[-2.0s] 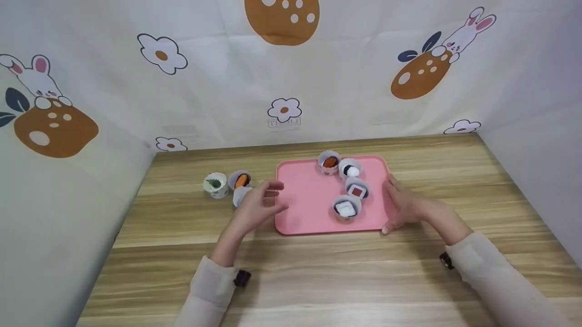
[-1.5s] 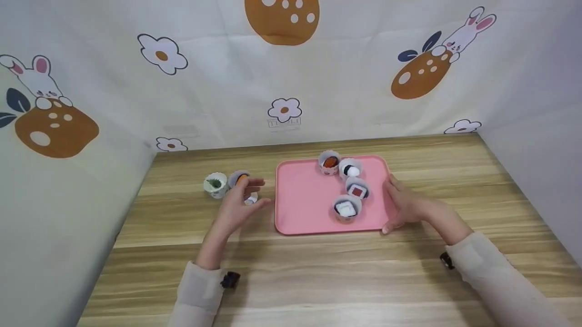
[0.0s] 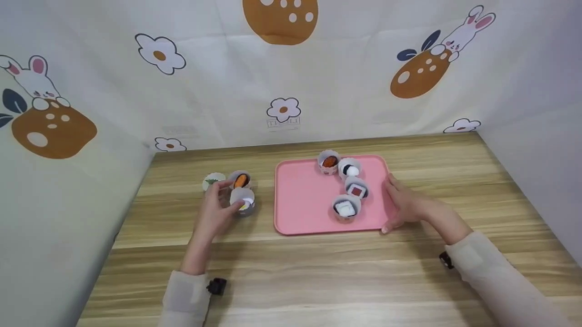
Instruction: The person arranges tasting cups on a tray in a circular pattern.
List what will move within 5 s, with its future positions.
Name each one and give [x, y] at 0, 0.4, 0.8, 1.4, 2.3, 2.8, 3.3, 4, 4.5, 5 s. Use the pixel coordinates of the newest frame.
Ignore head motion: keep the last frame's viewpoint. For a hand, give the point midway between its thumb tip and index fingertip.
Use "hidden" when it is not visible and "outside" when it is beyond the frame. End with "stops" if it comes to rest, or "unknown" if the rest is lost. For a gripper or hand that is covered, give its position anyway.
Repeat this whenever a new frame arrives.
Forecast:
paper cup with yellow-centered sushi: [243, 202] [242, 202] [248, 203] [254, 201] [275, 198] [288, 198] [303, 201] [314, 205] [317, 208] [319, 209]
left hand: [233, 195] [234, 200] [242, 207] [249, 200] [273, 200] [286, 201] [303, 204] [314, 208] [317, 211] [318, 212]

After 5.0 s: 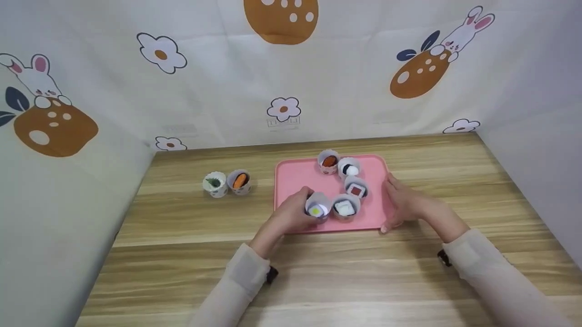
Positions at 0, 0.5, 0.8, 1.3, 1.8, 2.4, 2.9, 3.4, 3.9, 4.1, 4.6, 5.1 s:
left hand: [317, 211] [316, 210] [314, 209] [307, 206] [298, 204] [288, 201] [281, 198] [272, 192] [260, 183] [254, 181] [238, 176] [222, 173]

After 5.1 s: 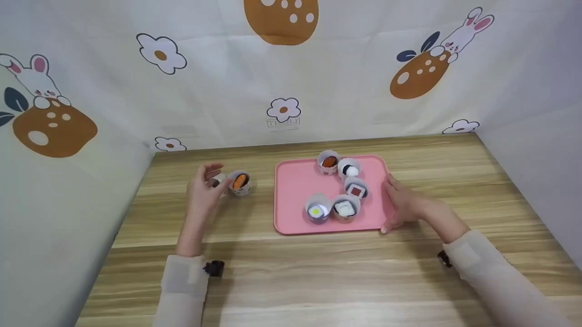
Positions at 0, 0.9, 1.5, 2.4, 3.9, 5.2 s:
left hand: [222, 174] [206, 173] [206, 175] [209, 181] [209, 186] [204, 179]

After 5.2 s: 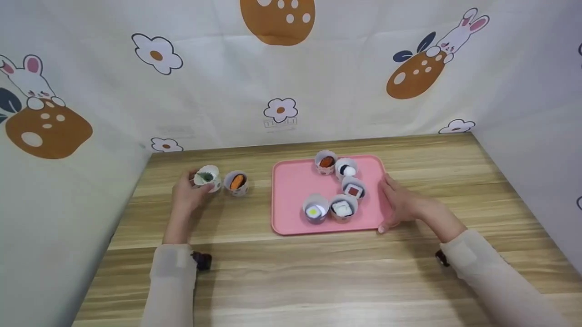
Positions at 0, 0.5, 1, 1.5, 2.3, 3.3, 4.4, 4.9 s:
paper cup with green-topped sushi: [207, 179] [208, 176] [210, 173] [214, 170] [220, 168] [230, 166] [243, 166] [249, 169]
left hand: [200, 180] [203, 178] [204, 175] [207, 172] [214, 169] [224, 167] [238, 166] [244, 169]

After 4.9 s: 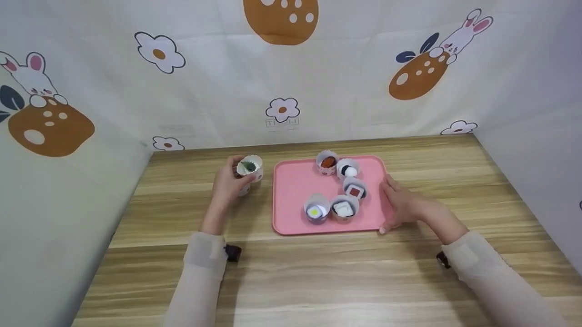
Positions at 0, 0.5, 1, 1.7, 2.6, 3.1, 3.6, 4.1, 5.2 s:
paper cup with green-topped sushi: [250, 168] [255, 169] [263, 169] [276, 174] [293, 189] [298, 193] stops
left hand: [246, 169] [250, 170] [259, 170] [272, 175] [290, 189] [296, 196] [297, 197] [295, 196] [279, 187]

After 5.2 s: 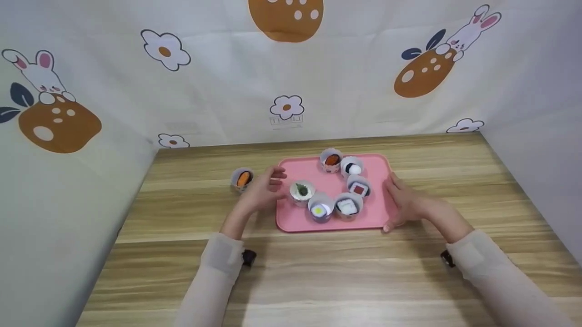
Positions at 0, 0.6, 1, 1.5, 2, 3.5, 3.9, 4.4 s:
left hand: [283, 184] [270, 177] [258, 173] [245, 169] [239, 168] [241, 177] stops

